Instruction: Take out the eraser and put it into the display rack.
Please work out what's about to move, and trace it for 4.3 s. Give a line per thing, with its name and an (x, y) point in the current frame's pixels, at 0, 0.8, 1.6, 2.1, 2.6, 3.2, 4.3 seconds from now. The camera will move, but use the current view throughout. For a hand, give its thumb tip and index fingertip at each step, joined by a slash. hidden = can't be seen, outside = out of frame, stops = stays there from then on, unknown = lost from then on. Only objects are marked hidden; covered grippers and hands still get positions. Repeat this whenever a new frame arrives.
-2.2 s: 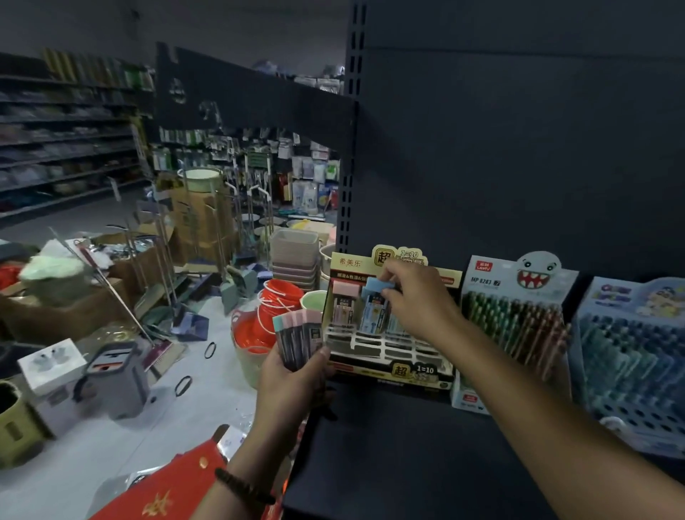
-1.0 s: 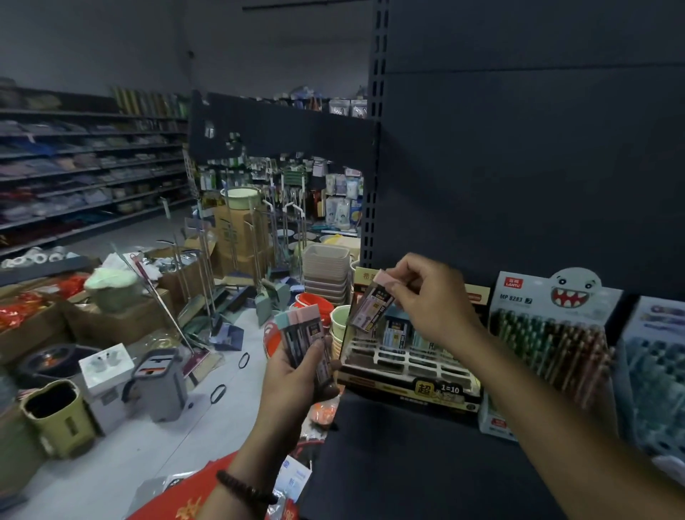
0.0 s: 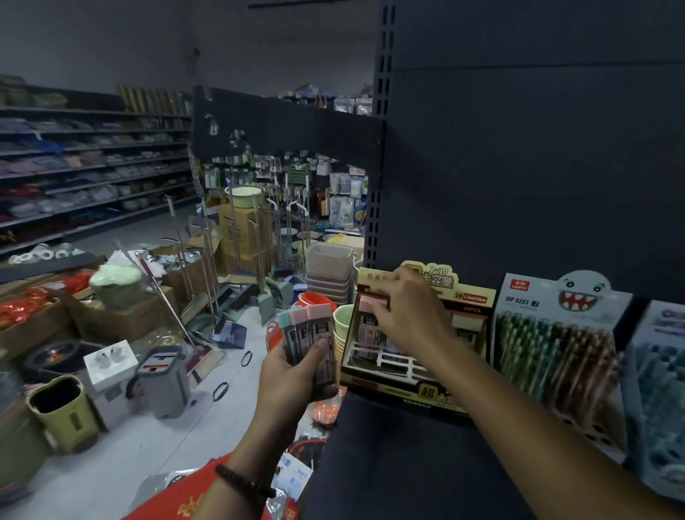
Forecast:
pink-capped eraser pack: (323, 336) (381, 304) (374, 328) (371, 332) hidden hidden hidden
pink-capped eraser pack: (305, 336) (318, 336) (327, 343) (335, 338) (375, 311) (368, 329) (368, 336)
teal-capped eraser pack: (291, 339) (302, 341) (312, 346) (311, 335) (314, 329) (328, 338) (448, 317)
left hand: (322, 340)/(321, 334) (322, 341)/(327, 336) (332, 348)/(334, 341) (338, 343)/(336, 336) (323, 332)/(323, 330) (336, 343)/(340, 337) (441, 390)/(433, 356)
right hand: (370, 296)/(371, 287) (398, 283)/(388, 267) (384, 306)/(373, 294) (377, 299)/(376, 283) (395, 292)/(384, 272) (379, 310)/(370, 289) (465, 294)/(451, 277)

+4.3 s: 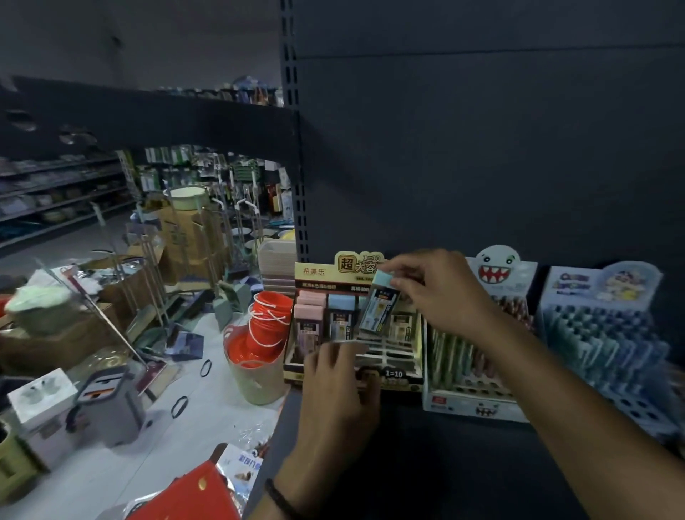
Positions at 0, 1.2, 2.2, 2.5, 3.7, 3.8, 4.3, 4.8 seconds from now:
teal-capped eraser pack: (378, 302) (369, 321) hidden hidden hidden hidden hidden hidden
left hand: (377, 373)/(368, 342) (395, 419)/(370, 362) outside unknown
right hand: (392, 279)/(378, 263) (384, 305)/(372, 303) unknown

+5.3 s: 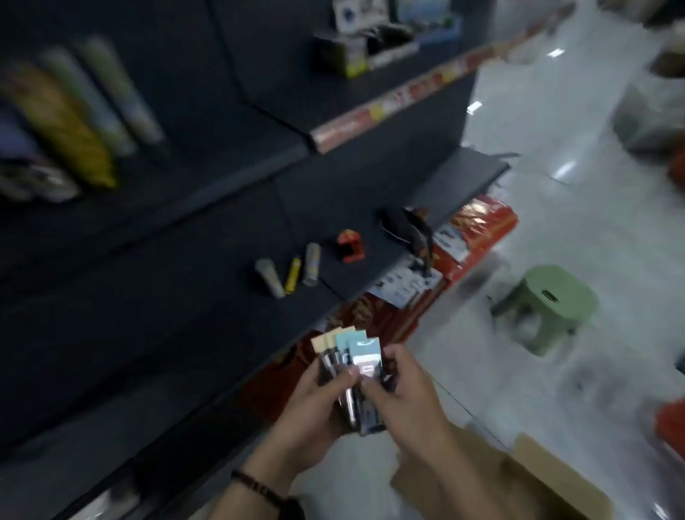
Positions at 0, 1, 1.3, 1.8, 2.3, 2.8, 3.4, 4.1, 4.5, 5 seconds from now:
teal-capped eraser pack: (368, 383) outside outside outside outside outside hidden hidden hidden hidden
teal-capped eraser pack: (352, 372) hidden hidden hidden hidden hidden hidden hidden outside hidden
yellow-capped eraser pack: (341, 367) outside outside outside outside outside outside outside outside outside
yellow-capped eraser pack: (334, 368) outside outside outside outside outside outside outside outside outside
yellow-capped eraser pack: (325, 366) outside outside outside outside outside outside outside outside outside
left hand: (358, 373)/(363, 353) outside outside outside outside outside outside outside outside outside
right hand: (358, 378)/(369, 363) outside outside outside outside outside outside outside outside outside

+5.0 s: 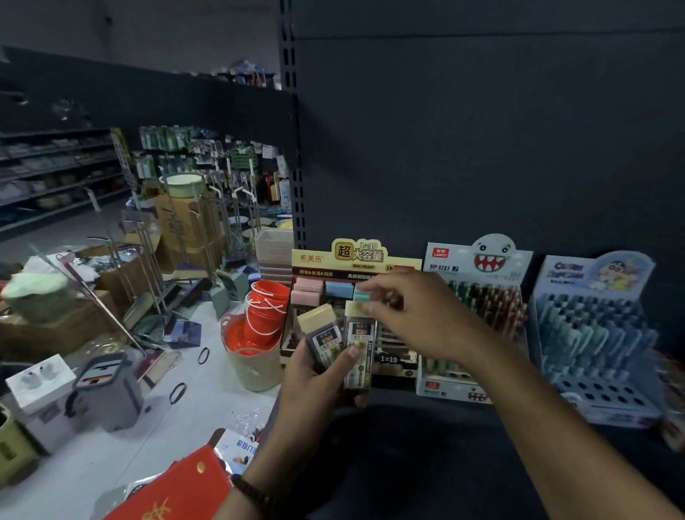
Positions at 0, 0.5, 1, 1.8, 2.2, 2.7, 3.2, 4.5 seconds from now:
yellow-capped eraser pack: (359, 343) (410, 291) (399, 305) (395, 316) hidden hidden hidden hidden
yellow-capped eraser pack: (327, 339) (346, 338) (351, 344) (359, 346) (366, 346) (405, 294) (399, 308) hidden
yellow-capped eraser pack: (315, 344) (330, 337) (332, 341) (334, 341) (340, 342) (342, 339) (346, 341) (370, 340)
left hand: (354, 346)/(348, 329) (348, 336)/(352, 316) (350, 348)/(349, 325) (358, 350)/(354, 328) (365, 347)/(360, 327) (345, 341)/(352, 329) (347, 342)/(354, 329) (367, 352)/(364, 330)
right hand: (365, 300)/(357, 284) (422, 266)/(417, 263) (408, 284)/(400, 280) (401, 290)/(395, 288) (366, 314)/(357, 304) (417, 272)/(403, 260) (407, 281)/(393, 272) (377, 322)/(361, 305)

